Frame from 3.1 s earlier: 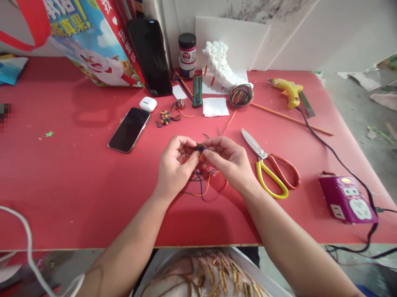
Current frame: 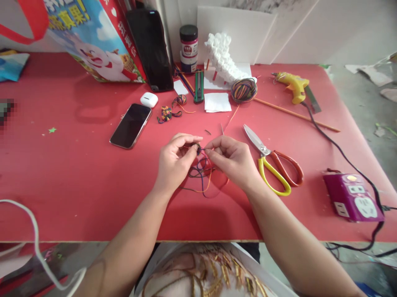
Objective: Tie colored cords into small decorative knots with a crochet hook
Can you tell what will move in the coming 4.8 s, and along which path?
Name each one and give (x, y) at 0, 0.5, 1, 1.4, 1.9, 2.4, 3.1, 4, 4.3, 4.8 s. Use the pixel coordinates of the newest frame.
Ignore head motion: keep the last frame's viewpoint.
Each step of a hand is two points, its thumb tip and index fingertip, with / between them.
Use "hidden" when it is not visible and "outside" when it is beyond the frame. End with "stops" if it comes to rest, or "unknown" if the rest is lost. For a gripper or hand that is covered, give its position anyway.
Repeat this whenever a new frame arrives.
small multicolored cord knot: (197, 149) (195, 147) (205, 152) (208, 151) (207, 154) (209, 155) (207, 154) (205, 151) (203, 150) (200, 146)
left hand: (198, 146)/(204, 141) (195, 146)/(202, 142) (196, 147)/(204, 144) (207, 150)/(210, 145) (209, 152)/(208, 149) (211, 154)/(210, 150) (206, 153)/(201, 153) (204, 155)/(201, 146) (203, 153)/(201, 146) (203, 144)/(200, 142)
right hand: (206, 152)/(206, 154) (207, 150)/(212, 152) (210, 145)/(212, 148) (209, 144)/(212, 148) (209, 145)/(213, 148) (211, 142)/(214, 146) (209, 147)/(211, 153) (214, 136)/(219, 143) (211, 142)/(216, 149) (207, 145)/(207, 153)

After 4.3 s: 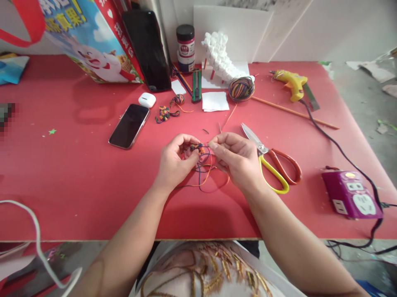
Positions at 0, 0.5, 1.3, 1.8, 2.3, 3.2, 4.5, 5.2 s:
small multicolored cord knot: (200, 149) (197, 145) (198, 146) (196, 148) (198, 146) (197, 146) (217, 155) (213, 153)
scissors with yellow and red handles: (269, 157) (269, 157) (267, 158) (266, 156) (233, 196) (227, 184) (268, 161) (270, 161)
left hand: (200, 152)/(198, 146) (200, 143)/(197, 141) (195, 142)/(194, 146) (197, 143)/(196, 145) (196, 137)/(194, 140) (195, 139)/(193, 139) (182, 114)/(187, 115) (204, 143)/(203, 150)
right hand: (207, 141)/(212, 148) (203, 144)/(204, 152) (273, 169)/(273, 151) (266, 165)/(273, 155) (252, 210)/(227, 209) (238, 182)/(212, 183) (265, 168)/(269, 158) (216, 157)/(211, 155)

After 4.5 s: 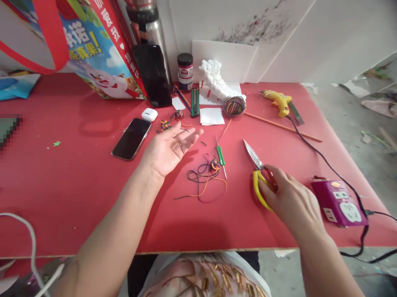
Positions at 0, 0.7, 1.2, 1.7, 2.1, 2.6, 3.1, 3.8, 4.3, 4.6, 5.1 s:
small multicolored cord knot: (214, 167) (211, 165) (205, 157) (211, 163) (219, 156) (214, 164) (213, 167) (209, 167) (209, 164) (207, 170) (203, 165)
left hand: (182, 130)/(187, 132) (202, 156)/(201, 162) (205, 160)/(208, 158) (208, 156)/(213, 156) (203, 147)/(198, 148) (220, 169)/(205, 163) (215, 162)/(205, 162) (214, 157)/(201, 160) (206, 150)/(200, 152) (211, 159)/(204, 155) (216, 168)/(204, 135)
right hand: (260, 179)/(263, 168) (213, 168)/(209, 166) (210, 159)/(209, 156) (217, 164)/(215, 155) (217, 160)/(219, 154) (215, 164)/(217, 164) (211, 173)/(216, 165) (212, 168)/(215, 164) (213, 166)/(215, 162) (208, 174)/(209, 168) (205, 165)/(206, 159)

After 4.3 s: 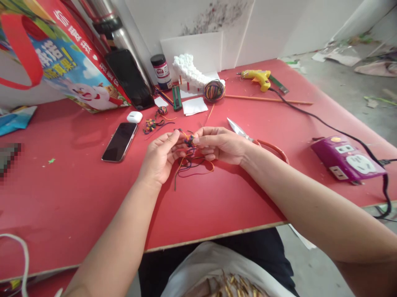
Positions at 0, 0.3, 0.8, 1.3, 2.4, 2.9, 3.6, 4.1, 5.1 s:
small multicolored cord knot: (189, 142) (187, 148) (185, 146) (190, 147) (187, 156) (189, 160) (188, 160) (190, 154) (190, 156)
left hand: (184, 129)/(182, 136) (190, 136)/(185, 137) (201, 148)/(185, 120) (197, 147)/(194, 135) (194, 141)/(192, 143) (196, 145)/(196, 145) (194, 148)/(194, 139) (194, 139)/(195, 146) (185, 139)/(199, 145)
right hand: (192, 143)/(198, 142) (188, 151)/(193, 149) (186, 146)/(188, 141) (183, 144)/(197, 141) (192, 143)/(190, 137) (189, 145)/(194, 141) (192, 135)/(202, 138) (189, 137)/(200, 143) (195, 138)/(200, 135)

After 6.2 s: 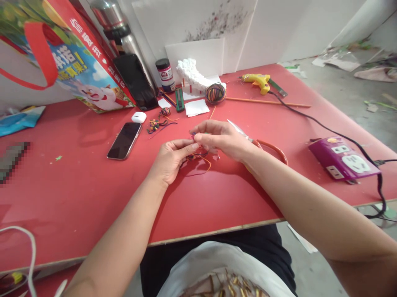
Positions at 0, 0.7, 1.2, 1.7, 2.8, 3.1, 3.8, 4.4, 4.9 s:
small multicolored cord knot: (196, 148) (201, 149) (196, 145) (192, 141) (194, 143) (192, 143) (192, 143) (193, 142) (189, 141)
left hand: (204, 145)/(200, 143) (205, 153)/(201, 142) (198, 145)/(192, 139) (193, 141)/(188, 135) (196, 143)/(191, 136) (193, 143)/(189, 135) (194, 141)/(188, 140) (196, 142)/(190, 141) (192, 138)/(187, 142)
right hand: (191, 134)/(195, 136) (196, 123)/(206, 131) (192, 141)/(199, 143) (194, 147)/(197, 143) (193, 143)/(195, 139) (192, 141)/(194, 139) (193, 144)/(194, 140) (192, 139)/(196, 139) (191, 141)/(193, 139)

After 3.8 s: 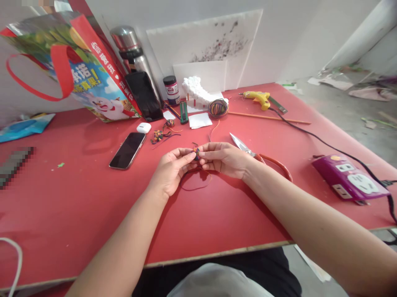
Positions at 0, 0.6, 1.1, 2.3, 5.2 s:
small multicolored cord knot: (197, 155) (198, 155) (194, 154) (170, 142) hidden
left hand: (198, 153)/(193, 152) (200, 154)/(194, 154) (196, 151)/(191, 154) (168, 145)/(168, 143) (162, 144)/(167, 142)

